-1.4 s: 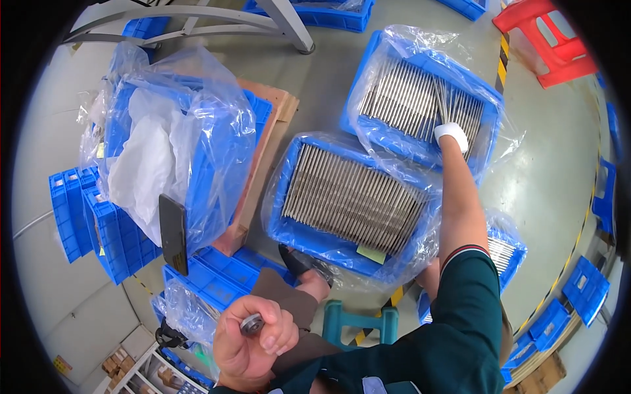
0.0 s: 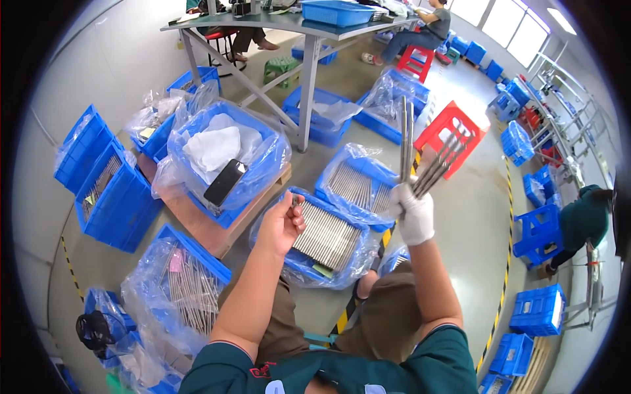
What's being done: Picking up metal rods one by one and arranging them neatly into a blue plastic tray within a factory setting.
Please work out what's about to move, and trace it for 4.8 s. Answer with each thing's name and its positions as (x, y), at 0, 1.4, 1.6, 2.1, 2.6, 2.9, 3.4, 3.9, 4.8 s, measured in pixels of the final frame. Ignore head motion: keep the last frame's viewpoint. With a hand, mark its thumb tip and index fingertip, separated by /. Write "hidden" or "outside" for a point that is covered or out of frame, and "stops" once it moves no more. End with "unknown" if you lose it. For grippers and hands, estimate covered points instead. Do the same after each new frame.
small round metal ring gauge: (295, 203) (324, 214) (295, 197) (303, 197) (308, 201) (314, 208) (318, 213) (283, 190) (282, 193)
bunch of steel rods: (418, 169) (347, 219) (349, 218) (336, 224) (333, 225) (337, 223) (338, 222) (339, 230) (371, 208)
left hand: (287, 192)/(300, 200) (322, 215)/(329, 215) (292, 194)/(301, 194) (297, 195)/(310, 197) (307, 201)/(311, 201) (312, 206)/(318, 203) (321, 217)/(321, 211) (280, 192)/(289, 187) (272, 186)/(293, 187)
right hand: (403, 181)/(398, 183) (350, 236)/(349, 241) (354, 236)/(352, 242) (349, 236)/(349, 239) (347, 237)/(346, 237) (355, 232)/(356, 234) (354, 233)/(358, 233) (352, 239)/(353, 243) (371, 212)/(370, 222)

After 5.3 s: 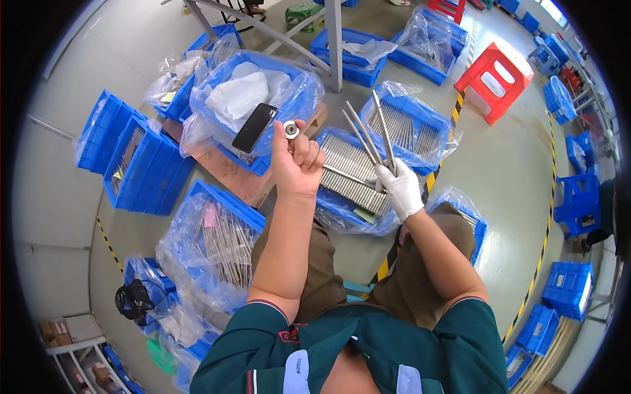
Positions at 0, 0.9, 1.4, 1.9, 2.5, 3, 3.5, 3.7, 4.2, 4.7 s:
small round metal ring gauge: (291, 129) (294, 127) (329, 133) (334, 139) (357, 159) (325, 138) (345, 146) (345, 145) (369, 159) (304, 130)
bunch of steel rods: (373, 152) (366, 170) (363, 176) (362, 178) (367, 177) (366, 183) (367, 182) (370, 177) (371, 178) (395, 159)
left hand: (276, 124)/(302, 125) (279, 121)/(300, 122) (322, 129)/(341, 133) (318, 135)/(336, 135) (356, 167)/(363, 155) (318, 131)/(326, 135) (344, 145)/(350, 152) (344, 143)/(353, 149) (366, 161)/(371, 163) (293, 125)/(309, 130)
right hand: (377, 165)/(376, 165) (378, 184)/(377, 194) (384, 193)/(384, 209) (383, 197)/(381, 216) (386, 192)/(382, 213) (381, 197)/(392, 199) (382, 196)/(394, 197) (385, 193)/(398, 195) (382, 192)/(395, 194) (409, 166)/(390, 187)

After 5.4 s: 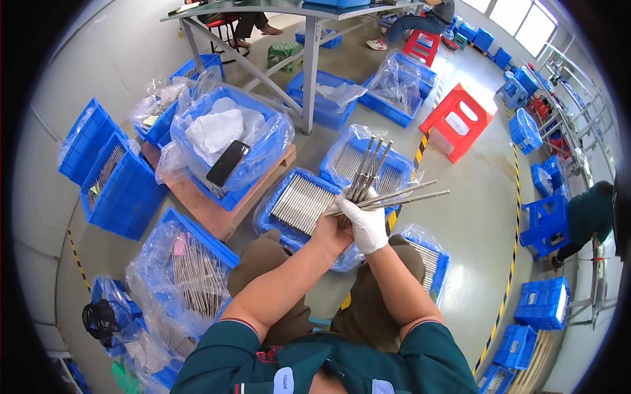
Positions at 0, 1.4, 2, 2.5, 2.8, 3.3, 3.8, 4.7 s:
small round metal ring gauge: hidden hidden hidden (309, 176) (327, 188) (297, 169) (336, 204) (331, 204)
bunch of steel rods: (363, 187) (326, 247) (361, 196) (358, 195) (357, 194) (358, 198) (342, 202) (338, 213)
left hand: (341, 198)/(353, 197) (323, 189)/(316, 195) (284, 162)/(296, 172) (303, 171)/(317, 176) (324, 189)/(329, 186) (292, 170)/(302, 167) (333, 209)/(340, 201) (331, 208)/(337, 201)
right hand: (342, 201)/(348, 191) (342, 254)/(329, 273) (362, 217)/(361, 223) (364, 218)/(366, 221) (361, 218)/(364, 218) (366, 214)/(369, 214) (353, 219)/(351, 219) (349, 229)/(347, 236)

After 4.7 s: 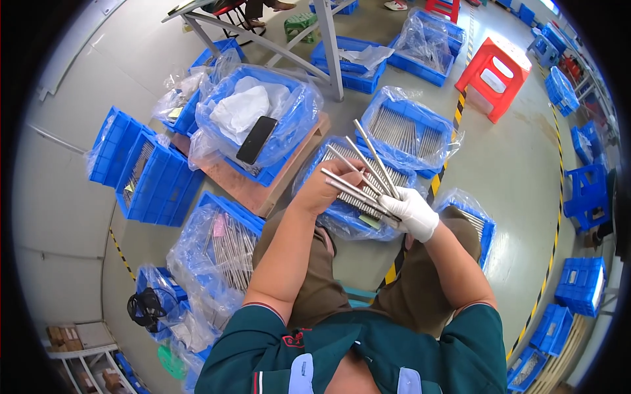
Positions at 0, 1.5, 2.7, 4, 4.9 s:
small round metal ring gauge: (360, 171) (311, 142) (306, 135) (320, 152) (315, 140)
bunch of steel rods: (369, 180) (367, 189) (363, 203) (396, 190) hidden
left hand: (360, 175)/(367, 167) (312, 141)/(318, 146) (298, 130)/(313, 134) (312, 149)/(329, 152) (305, 130)/(323, 148)
right hand: (381, 197)/(381, 205) (380, 201)/(390, 204) (381, 212)/(371, 233) (392, 201)/(396, 201) (409, 147)/(421, 150)

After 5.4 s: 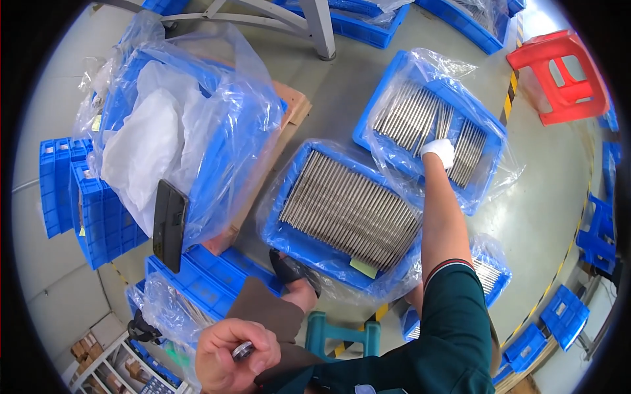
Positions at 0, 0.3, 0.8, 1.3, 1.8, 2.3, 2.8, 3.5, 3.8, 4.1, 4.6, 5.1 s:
small round metal ring gauge: (243, 351) (243, 346) (266, 389) (290, 374) (271, 370) outside outside outside outside outside outside outside
bunch of steel rods: (441, 126) (446, 128) (443, 123) outside outside (403, 377) (413, 379) (391, 377) (379, 370) (367, 374) outside outside
left hand: (212, 349)/(261, 344) (212, 343)/(265, 340) outside/(291, 374) (269, 378)/(306, 368) (250, 375)/(284, 363) outside outside outside outside outside outside outside
right hand: (437, 145)/(440, 146) (443, 149)/(441, 153) (444, 136)/(441, 154) outside outside (393, 388)/(395, 376) (397, 390)/(404, 373) (385, 390)/(396, 368) (385, 385)/(392, 367) (375, 386)/(377, 372) outside outside

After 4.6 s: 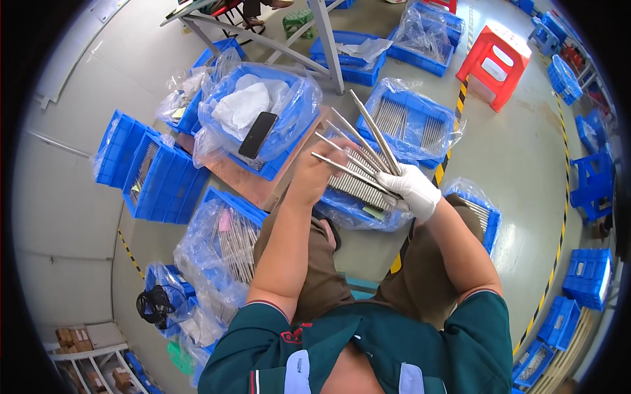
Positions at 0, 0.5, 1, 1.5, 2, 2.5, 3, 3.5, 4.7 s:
small round metal ring gauge: (347, 151) (312, 134) (346, 159) (313, 136) (323, 144) (321, 150) (344, 159) (346, 161) (323, 147)
bunch of steel rods: (367, 154) (356, 165) (363, 161) (359, 164) (360, 166) (358, 171) stops
left hand: (339, 152)/(347, 145) (301, 134)/(318, 131) (344, 158)/(356, 149) (300, 134)/(319, 131) (314, 141)/(327, 137) (321, 153)/(328, 145) (340, 163)/(348, 154) (343, 164)/(347, 155) (316, 149)/(331, 141)
right hand: (377, 175)/(377, 179) (374, 183)/(375, 194) (378, 181)/(375, 191) (378, 177)/(378, 200) (377, 185)/(376, 192) (378, 186)/(383, 197) (375, 179)/(379, 197) (373, 183)/(375, 193) (376, 185)/(379, 200)

